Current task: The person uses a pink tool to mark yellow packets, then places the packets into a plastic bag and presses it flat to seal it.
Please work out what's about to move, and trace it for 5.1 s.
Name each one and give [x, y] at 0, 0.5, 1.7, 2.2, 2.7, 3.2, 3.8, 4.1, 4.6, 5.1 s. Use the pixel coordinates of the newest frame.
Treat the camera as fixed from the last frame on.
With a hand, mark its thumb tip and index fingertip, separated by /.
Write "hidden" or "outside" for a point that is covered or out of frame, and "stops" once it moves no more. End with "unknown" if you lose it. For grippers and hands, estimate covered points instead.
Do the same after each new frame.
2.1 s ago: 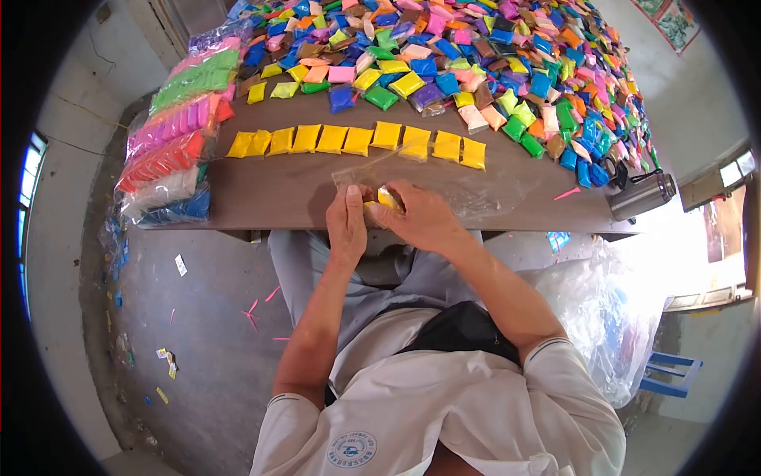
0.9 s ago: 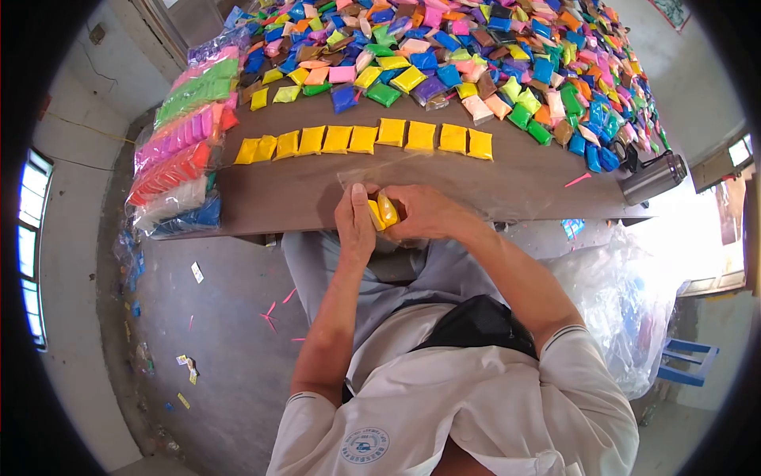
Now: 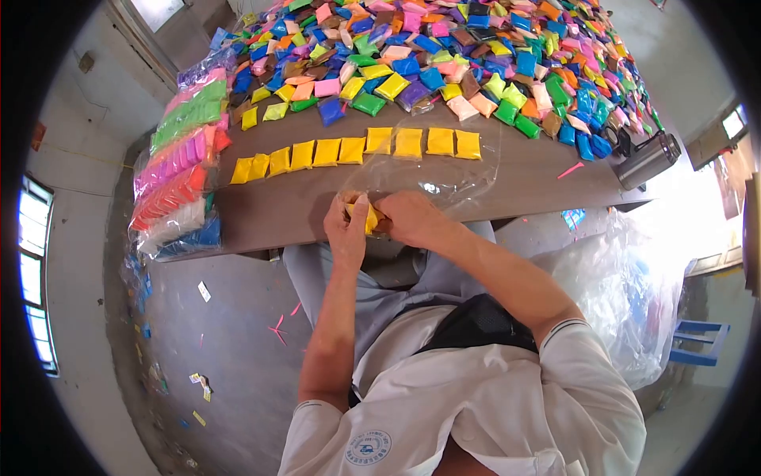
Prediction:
yellow packet: [468, 145] [468, 145] [447, 137] [530, 115] [395, 182] [404, 214] [401, 212] [403, 216] stops
yellow packet: [440, 142] [440, 142] [436, 139] [523, 117] [388, 187] [390, 213] [386, 213] [391, 221] [387, 216] [387, 215]
right hand: [382, 227]/[384, 218] [403, 228]/[406, 214] [446, 154]/[446, 127] [517, 126]/[528, 111] [386, 198]/[403, 180] [391, 204]/[407, 198] [392, 224]/[387, 196] [390, 212]/[388, 207] [407, 235]/[397, 191] [418, 230]/[399, 200]

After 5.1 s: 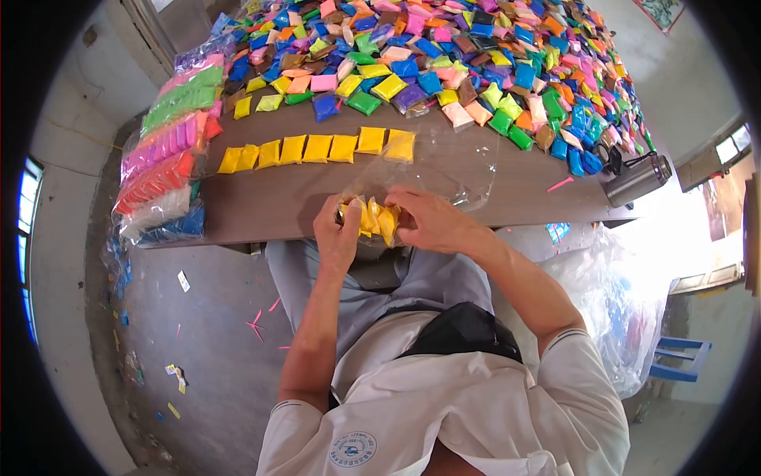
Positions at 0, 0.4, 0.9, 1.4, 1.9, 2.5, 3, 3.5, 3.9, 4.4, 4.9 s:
clear plastic bag: [422, 178] [424, 177] [425, 176] [415, 190] [414, 189] [412, 192] [416, 185] [414, 191] [406, 194] [415, 186] [415, 190]
yellow packet: [401, 145] [401, 145] [401, 145] [401, 145] [399, 145] [395, 142] [394, 133] [382, 140] [387, 131] [394, 118] [438, 212]
yellow packet: [371, 140] [371, 140] [371, 140] [371, 140] [371, 140] [371, 140] [371, 140] [371, 140] [367, 147] [376, 98] [414, 203]
right hand: [406, 234]/[388, 202] [397, 231]/[396, 214] [390, 232]/[398, 210] [429, 122]/[429, 117] [394, 137]/[398, 127] [405, 156]/[399, 130] [398, 126]/[396, 122] [382, 131]/[382, 122] [381, 165]/[358, 134] [381, 112]/[381, 98] [415, 201]/[415, 207]

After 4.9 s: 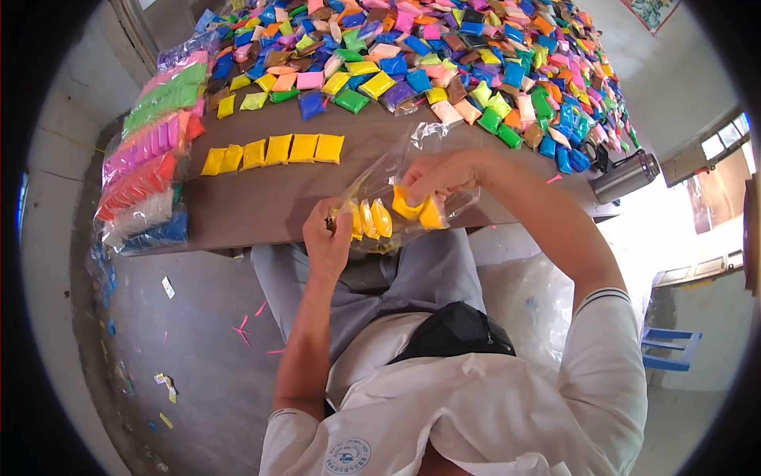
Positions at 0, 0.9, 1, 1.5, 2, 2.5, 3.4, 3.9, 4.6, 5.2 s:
clear plastic bag: [407, 190] [410, 188] [411, 188] [411, 188] [413, 189] [407, 190] [391, 201] [380, 212] [402, 202] [405, 196]
yellow packet: [432, 213] [410, 209] [414, 209] [405, 200] [406, 204] [405, 211] [409, 210] [408, 210] stops
yellow packet: [407, 203] [391, 202] [394, 204] [392, 205] [395, 209] stops
yellow packet: [329, 149] [329, 149] [329, 149] [329, 149] [329, 149] [329, 149] [333, 147] [363, 147] [429, 150] [430, 211]
yellow packet: [303, 148] [303, 148] [303, 148] [303, 148] [303, 148] [303, 148] [303, 148] [295, 149] [410, 169] [418, 213]
right hand: [409, 202]/[407, 208] [415, 210]/[398, 199] [419, 212]/[401, 203] [409, 202]/[384, 186] [407, 229]/[399, 204] [412, 193]/[411, 190] [343, 161]/[346, 142] [303, 166]/[292, 140] [419, 176]/[405, 145] [408, 194]/[432, 208]

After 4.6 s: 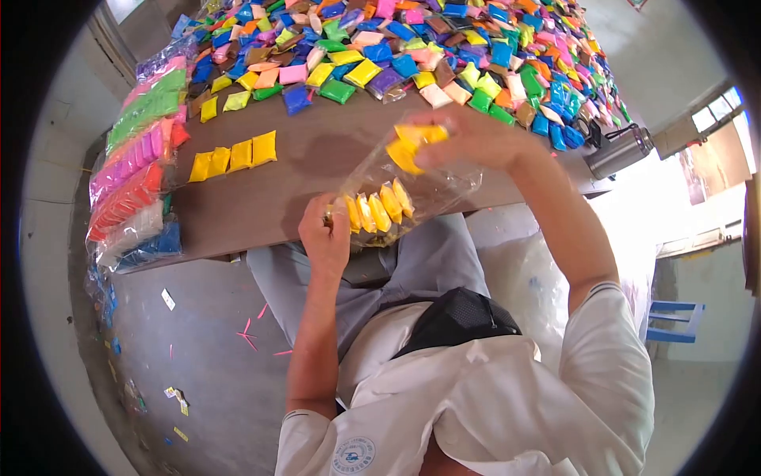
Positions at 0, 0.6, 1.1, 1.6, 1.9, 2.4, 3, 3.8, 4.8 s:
clear plastic bag: [398, 190] [400, 185] [400, 181] [400, 183] [399, 183] [401, 184] [401, 184] [372, 213] [377, 214]
yellow packet: [423, 134] [429, 197] [427, 192] [428, 191] [425, 196] [428, 193] [427, 197] hidden hidden
yellow packet: [405, 156] [416, 201] [414, 198] [415, 199] [413, 199] [415, 199] [414, 200] hidden hidden
right hand: [416, 162]/[398, 132] [405, 182]/[429, 194] [418, 185]/[427, 193] [435, 206]/[415, 164] [431, 221]/[405, 181] [435, 218]/[421, 175] [444, 209]/[424, 178] [262, 156]/[260, 146] [255, 163]/[262, 151]

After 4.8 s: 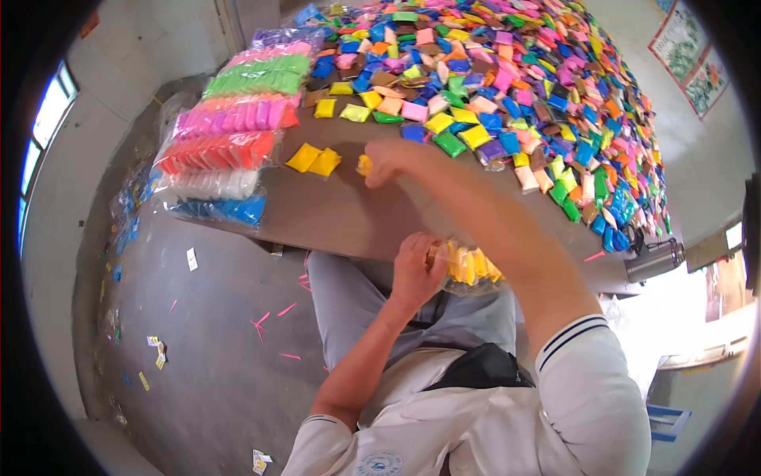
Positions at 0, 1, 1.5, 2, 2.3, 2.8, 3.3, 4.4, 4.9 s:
clear plastic bag: [470, 264] [490, 248] [491, 246] [493, 247] [494, 247] [492, 247] [496, 251] [515, 240] [470, 269]
yellow packet: [367, 168] [521, 246] [517, 264] [525, 261] [524, 261] [523, 262] [526, 261] hidden hidden
yellow packet: [363, 164] [518, 264] [514, 264] [516, 260] [516, 261] [515, 261] [517, 262] hidden hidden
yellow packet: [325, 162] [325, 162] [325, 162] [325, 162] [325, 162] [325, 162] [325, 162] [298, 161] [336, 142]
yellow packet: [303, 157] [303, 157] [303, 157] [303, 157] [303, 157] [303, 157] [303, 157] [294, 164] [325, 148]
left hand: [443, 250]/[439, 242] [440, 250]/[437, 240] [441, 250]/[437, 239] [440, 251]/[438, 238] [443, 249]/[438, 241] [440, 249]/[436, 241] [443, 250]/[439, 242] [450, 270]/[450, 254] [442, 256]/[439, 246]
right hand: [373, 180]/[380, 171] [512, 252]/[522, 254] [515, 252]/[521, 252] [522, 249]/[518, 249] [528, 247]/[522, 244] [530, 251]/[526, 253] [460, 173]/[455, 161] [292, 174]/[301, 148] [334, 166]/[349, 133]

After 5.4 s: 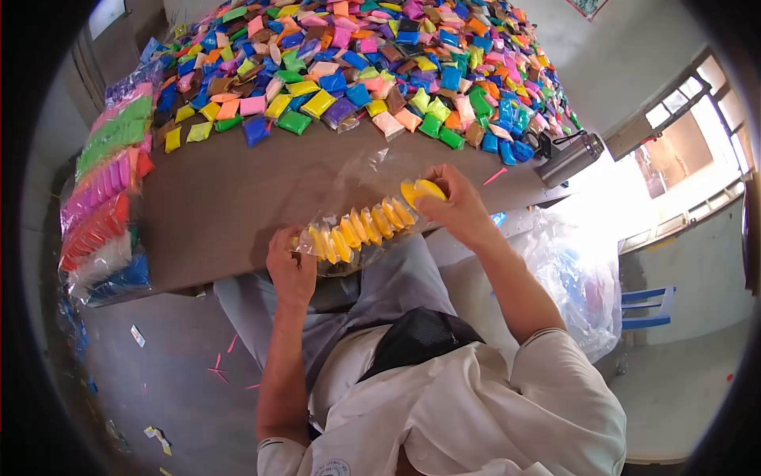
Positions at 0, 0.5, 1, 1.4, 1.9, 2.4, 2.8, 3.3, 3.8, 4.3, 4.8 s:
yellow packet: [428, 190] [413, 197] [414, 199] [415, 202] [422, 208] [416, 204] [413, 207] [412, 207] [414, 209] [422, 210] [425, 207]
yellow packet: [413, 195] [403, 198] [404, 200] [405, 204] [410, 207] [407, 206] [407, 208] [405, 208] [406, 209] [410, 211] [415, 208]
right hand: [421, 200]/[425, 180] [411, 206]/[421, 190] [422, 197]/[427, 199] [421, 198]/[427, 203] [433, 192]/[428, 187] [415, 203]/[410, 194] [421, 199]/[416, 197] [417, 206]/[417, 201] [425, 207]/[416, 207] [497, 199]/[494, 195] [432, 201]/[432, 193]

